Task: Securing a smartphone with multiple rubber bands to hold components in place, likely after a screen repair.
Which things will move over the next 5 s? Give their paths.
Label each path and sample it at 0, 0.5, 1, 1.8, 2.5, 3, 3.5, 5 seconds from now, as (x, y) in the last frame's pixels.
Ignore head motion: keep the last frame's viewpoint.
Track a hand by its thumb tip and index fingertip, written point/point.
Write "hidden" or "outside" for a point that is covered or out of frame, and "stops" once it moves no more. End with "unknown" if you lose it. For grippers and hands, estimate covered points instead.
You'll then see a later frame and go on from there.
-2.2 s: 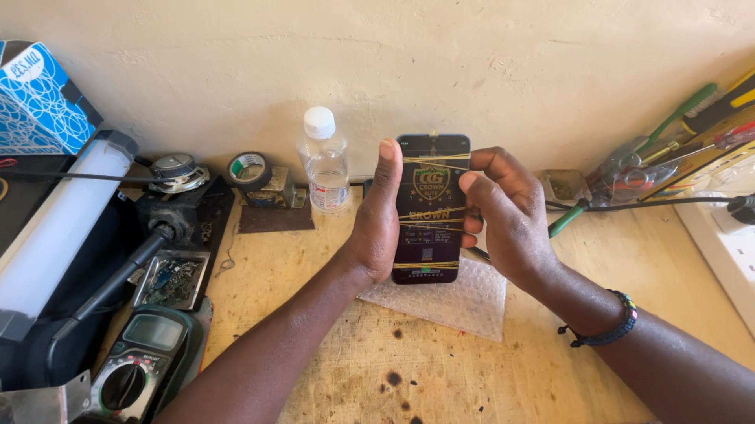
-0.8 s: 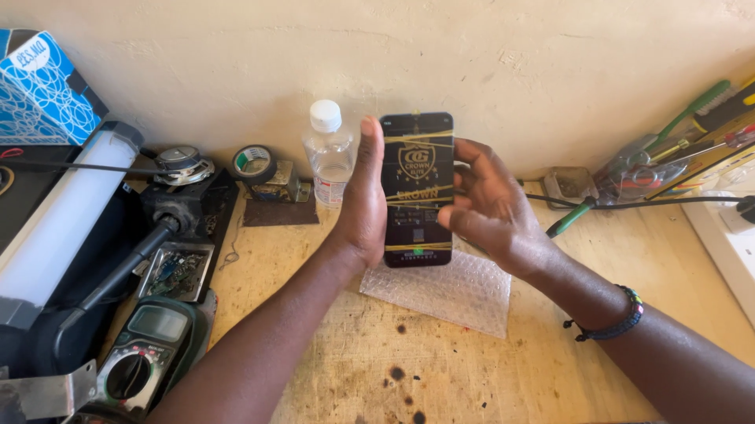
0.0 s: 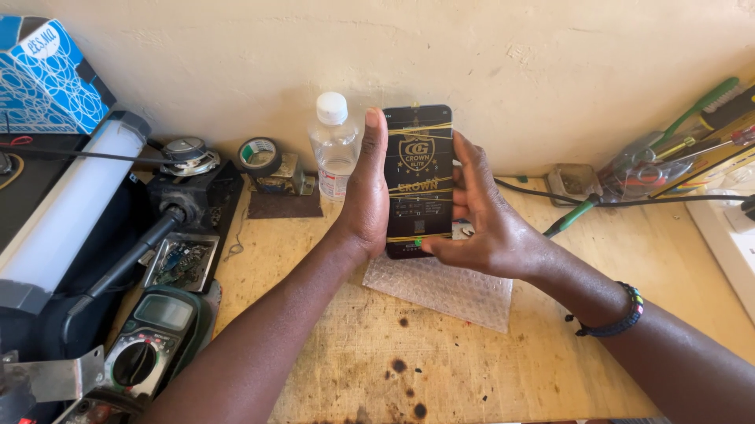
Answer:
left hand: (377, 115)/(421, 108) (370, 107)/(466, 137) (387, 113)/(471, 148) (390, 116)/(472, 155) (395, 116)/(473, 169) (396, 112)/(478, 161) (408, 134)/(469, 178) (391, 124)/(472, 179)
right hand: (423, 255)/(453, 129) (477, 174)/(447, 136) (488, 167)/(451, 138) (488, 165)/(451, 139) (484, 164)/(446, 139) (483, 164)/(447, 135) (487, 157)/(451, 142) (486, 157)/(446, 138)

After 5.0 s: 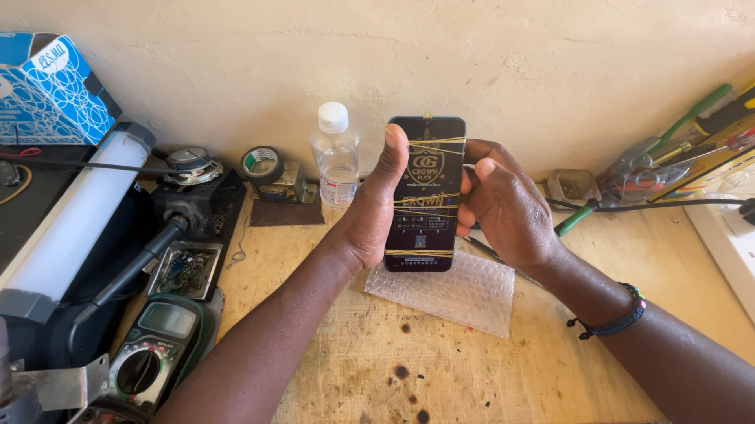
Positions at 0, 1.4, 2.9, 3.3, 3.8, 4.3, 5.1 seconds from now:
black smartphone with rubber bands: (425, 194) (427, 194) (445, 249) (442, 260) stops
black metal tweezers: (498, 257) (498, 257) (498, 257) (498, 257) (498, 257) (498, 257) (718, 81)
left hand: (390, 133)/(470, 186) (418, 159)/(463, 167) (411, 177)/(423, 187) (422, 173)/(427, 176) (422, 173)/(427, 175) (421, 171)/(427, 171) (428, 170)/(431, 179)
right hand: (483, 165)/(444, 146) (483, 170)/(449, 151) (460, 178)/(449, 177) (453, 193)/(443, 188) (456, 189)/(446, 185) (490, 232)/(499, 235) (702, 97)/(711, 77)

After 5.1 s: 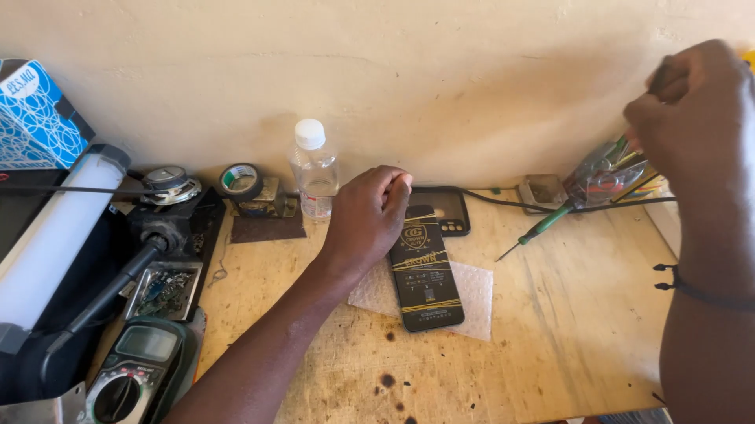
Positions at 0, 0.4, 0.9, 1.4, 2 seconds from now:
green-handled screwdriver: (539, 227) (539, 227) (536, 231) (573, 176) (621, 136)
right hand: (650, 106)/(656, 87) (662, 127)/(654, 113) (520, 220)/(554, 232) (560, 160)/(577, 140) (632, 99)/(640, 113)

